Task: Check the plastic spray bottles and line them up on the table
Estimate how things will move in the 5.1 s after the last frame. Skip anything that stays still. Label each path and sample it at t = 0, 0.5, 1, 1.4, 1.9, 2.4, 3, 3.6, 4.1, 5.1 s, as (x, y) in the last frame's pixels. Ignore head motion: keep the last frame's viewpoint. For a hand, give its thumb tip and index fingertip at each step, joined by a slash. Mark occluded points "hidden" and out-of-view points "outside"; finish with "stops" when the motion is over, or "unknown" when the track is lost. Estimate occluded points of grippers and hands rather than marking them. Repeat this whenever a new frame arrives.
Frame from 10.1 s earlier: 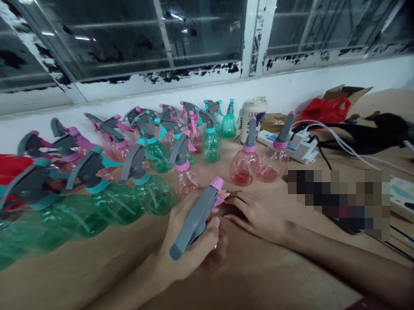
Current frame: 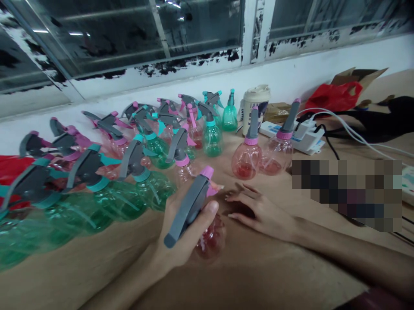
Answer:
pink spray bottle with grey trigger head: hidden (211, 222) (239, 197) (238, 182) (222, 165) (218, 158) (217, 157) (219, 152) stops
pink spray bottle with grey trigger head: (248, 149) (248, 149) (248, 149) (248, 149) (248, 149) (248, 149) (248, 149) (248, 149) (249, 151) (228, 250)
right hand: (233, 217)/(227, 203) (234, 247)/(223, 207) (233, 239)/(231, 188) (233, 215)/(232, 179) (224, 188)/(230, 166) (220, 177)/(226, 155) (220, 175)/(224, 152) (258, 160)/(261, 150) (245, 158)/(254, 142) (260, 276)/(254, 222)

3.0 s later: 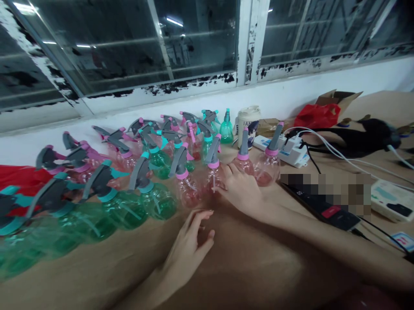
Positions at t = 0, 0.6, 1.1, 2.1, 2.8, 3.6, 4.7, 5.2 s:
pink spray bottle with grey trigger head: (243, 159) (243, 159) (243, 165) (222, 256) (223, 231) (224, 230) (217, 231) (217, 229)
left hand: (209, 231)/(213, 215) (216, 227)/(221, 218) (226, 226)/(231, 221) (226, 233)/(235, 210) (232, 213)/(239, 196) (230, 213)/(236, 211) (224, 216)/(236, 200) (224, 218)/(236, 201)
right hand: (217, 186)/(221, 165) (250, 175)/(252, 165) (239, 171)/(247, 157) (247, 275)/(245, 230) (262, 169)/(272, 150) (270, 168)/(273, 149) (232, 214)/(236, 209) (233, 218)/(235, 212)

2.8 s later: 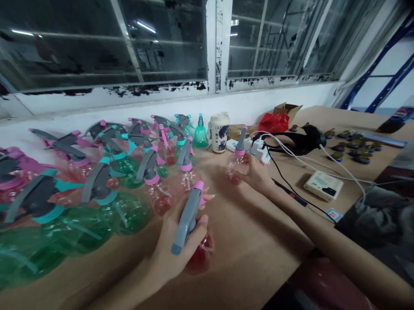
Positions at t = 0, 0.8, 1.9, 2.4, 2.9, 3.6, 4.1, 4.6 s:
pink spray bottle with grey trigger head: (194, 234) (199, 231) (189, 235) (188, 232) (184, 229) (183, 228) (182, 229) hidden
left hand: (204, 215)/(210, 197) (202, 215)/(207, 212) (196, 219)/(207, 201) (196, 221)/(207, 202) (196, 221)/(209, 197) (194, 222)/(204, 212) (196, 220)/(203, 218) unknown
right hand: (234, 171)/(241, 153) (240, 169)/(242, 152) (208, 217)/(212, 212) (209, 221)/(211, 215) (210, 218)/(210, 212) (214, 204)/(215, 203) stops

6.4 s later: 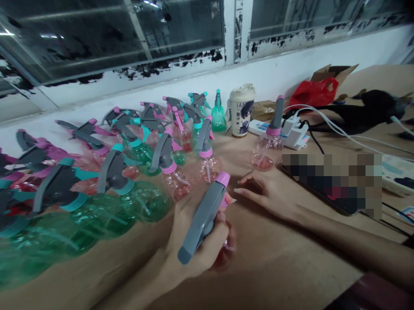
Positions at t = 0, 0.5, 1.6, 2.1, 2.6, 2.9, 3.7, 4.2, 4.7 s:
pink spray bottle with grey trigger head: (213, 229) (214, 228) (214, 229) (213, 229) (214, 228) (213, 228) (216, 231) (246, 218) (249, 166)
left hand: (220, 215)/(229, 209) (220, 214)/(232, 200) (224, 211)/(229, 207) (222, 211)/(237, 193) (220, 210)/(234, 195) (221, 209)/(229, 203) (231, 210)/(240, 189) (271, 208)/(256, 168) (227, 238)/(226, 218)
right hand: (240, 191)/(240, 185) (240, 190)/(240, 185) (244, 184)/(241, 185) (243, 184)/(240, 184) (243, 185)/(240, 185) (242, 186)/(240, 185) (241, 210)/(237, 192) (239, 270)/(234, 210) (243, 187)/(250, 161)

